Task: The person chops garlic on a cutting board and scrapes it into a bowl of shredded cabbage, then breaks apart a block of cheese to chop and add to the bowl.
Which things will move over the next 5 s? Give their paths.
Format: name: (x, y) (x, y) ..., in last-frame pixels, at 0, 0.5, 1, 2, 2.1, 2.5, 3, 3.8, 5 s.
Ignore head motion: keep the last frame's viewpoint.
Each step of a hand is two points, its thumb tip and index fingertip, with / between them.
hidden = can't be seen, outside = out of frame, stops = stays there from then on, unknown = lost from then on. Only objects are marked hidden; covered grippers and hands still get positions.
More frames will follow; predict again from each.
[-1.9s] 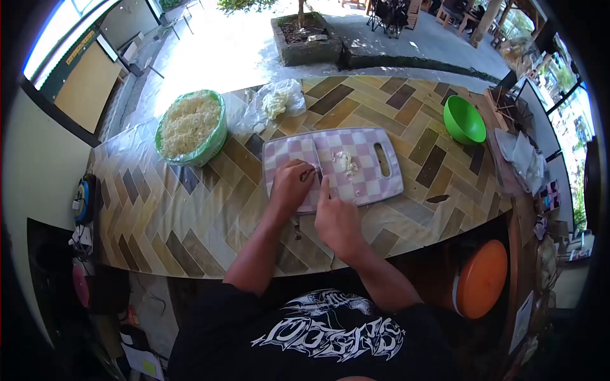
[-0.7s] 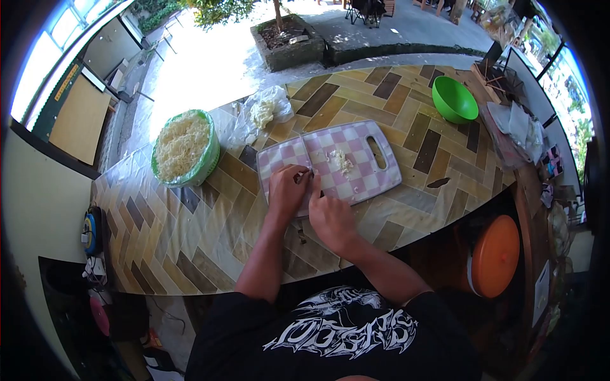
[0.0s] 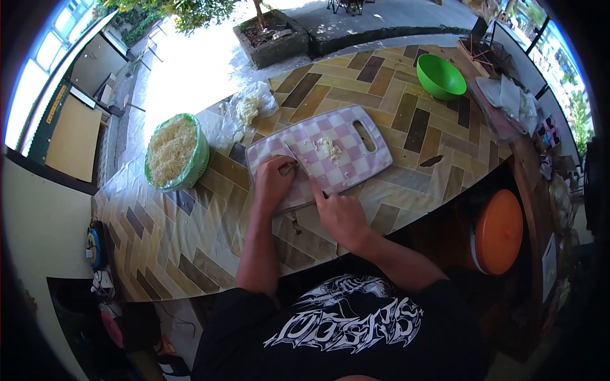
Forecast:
kitchen knife with black handle: (301, 166) (316, 175) (308, 163) (308, 155) (308, 159) (307, 158) (303, 153) stops
right hand: (327, 205)/(318, 177) (338, 209)/(328, 177) (327, 198)/(321, 168) (321, 193)/(321, 162) (324, 199)/(321, 166) (323, 197)/(321, 165) (316, 197)/(318, 166) (315, 193)/(314, 160) (316, 194)/(314, 160)

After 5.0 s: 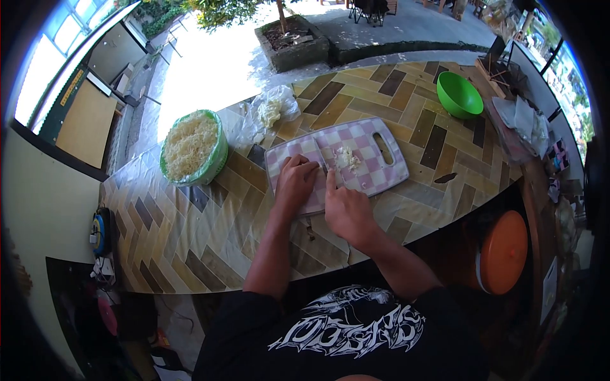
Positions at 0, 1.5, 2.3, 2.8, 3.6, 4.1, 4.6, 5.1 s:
kitchen knife with black handle: (322, 160) (321, 161) (321, 164) (318, 157) (317, 155) (331, 169) (330, 168) (319, 164)
right hand: (334, 202)/(335, 168) (333, 200)/(335, 167) (331, 203)/(336, 170) (329, 201)/(330, 171) (327, 200)/(331, 169) (349, 205)/(347, 175) (347, 207)/(343, 174) (335, 203)/(328, 173)

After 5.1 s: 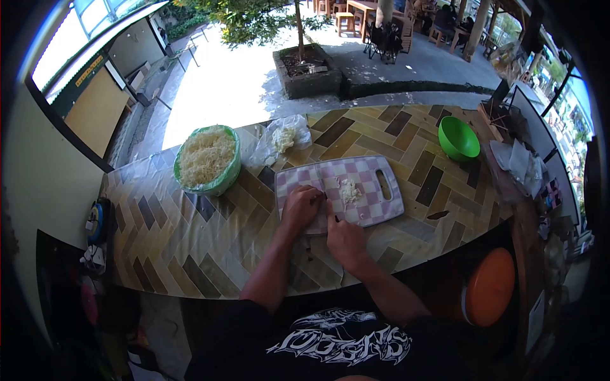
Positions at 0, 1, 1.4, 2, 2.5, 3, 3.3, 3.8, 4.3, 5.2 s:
kitchen knife with black handle: (325, 192) (322, 189) (321, 189) (324, 190) (328, 209) (330, 237) (330, 239) (333, 246) (345, 253) (348, 254)
left hand: (320, 198)/(322, 194) (320, 199)/(319, 194) (321, 199)/(319, 194) (323, 200)/(321, 196) (327, 218)/(325, 215) (327, 243)/(325, 238) (327, 246)/(325, 241) (328, 246)/(325, 242) (337, 252)/(335, 249) (338, 254)/(333, 249)
right hand: (335, 229)/(331, 202) (340, 222)/(333, 195) (344, 226)/(333, 198) (348, 224)/(336, 198) (353, 246)/(343, 218) (351, 269)/(343, 241) (348, 273)/(344, 247) (356, 272)/(345, 245) (368, 282)/(356, 257) (370, 282)/(359, 258)

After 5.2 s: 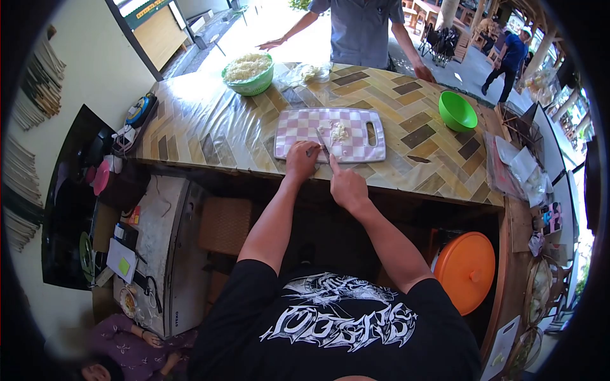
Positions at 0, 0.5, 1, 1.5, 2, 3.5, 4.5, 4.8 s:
kitchen knife with black handle: (325, 147) (333, 155) (345, 163) (343, 162) (341, 163) (334, 151) (321, 123) (320, 115)
left hand: (319, 149)/(316, 145) (330, 165)/(327, 160) (340, 171)/(337, 166) (339, 170)/(337, 165) (337, 172)/(337, 167) (333, 169)/(331, 154) (322, 135)/(320, 132) (320, 133)/(318, 132)
right hand: (337, 179)/(334, 156) (343, 188)/(342, 165) (354, 197)/(354, 173) (353, 193)/(352, 169) (348, 194)/(351, 170) (344, 184)/(344, 161) (340, 150)/(332, 129) (337, 146)/(331, 126)

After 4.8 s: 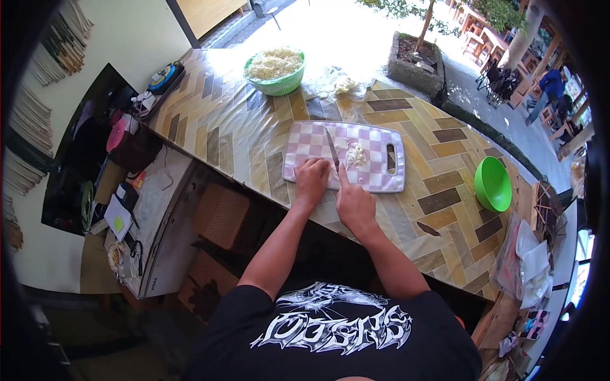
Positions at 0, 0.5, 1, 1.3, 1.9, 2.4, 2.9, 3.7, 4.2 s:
kitchen knife with black handle: (333, 149) (315, 142) (312, 138) (314, 145) (312, 145) (310, 143) (307, 140) (308, 150) (354, 142)
left hand: (328, 167)/(328, 165) (313, 151)/(312, 148) (312, 153)/(311, 148) (312, 152)/(312, 148) (312, 152)/(311, 148) (310, 152)/(307, 150) (307, 151)/(305, 149) (304, 152)/(303, 151) (297, 153)/(287, 140)
right hand: (340, 190)/(341, 164) (330, 185)/(327, 157) (327, 176)/(322, 150) (332, 185)/(326, 159) (330, 185)/(323, 159) (325, 182)/(322, 159) (326, 180)/(319, 154) (322, 186)/(319, 163) (365, 168)/(367, 160)

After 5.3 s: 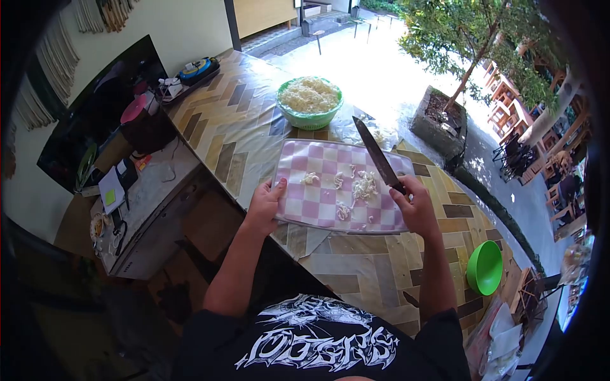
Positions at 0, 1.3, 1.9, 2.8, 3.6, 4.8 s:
kitchen knife with black handle: (378, 158) (337, 64) (332, 55) (310, 50) (330, 88) (327, 77)
pink and white checkered cutting board: (343, 187) (301, 59) (300, 59) (311, 60) (304, 59) (302, 57)
chopped garlic: (363, 187) (317, 64) (310, 95) (311, 103) stops
left hand: (284, 178)/(291, 179) (261, 67)/(264, 66) (260, 69)/(261, 69) (274, 69)/(277, 69) (267, 70)/(271, 70) (264, 70)/(269, 70)
right hand: (392, 193)/(394, 186) (361, 77)/(356, 69) (359, 69)/(354, 61) (343, 59)/(333, 52) (359, 94)/(353, 89) (354, 86)/(348, 80)

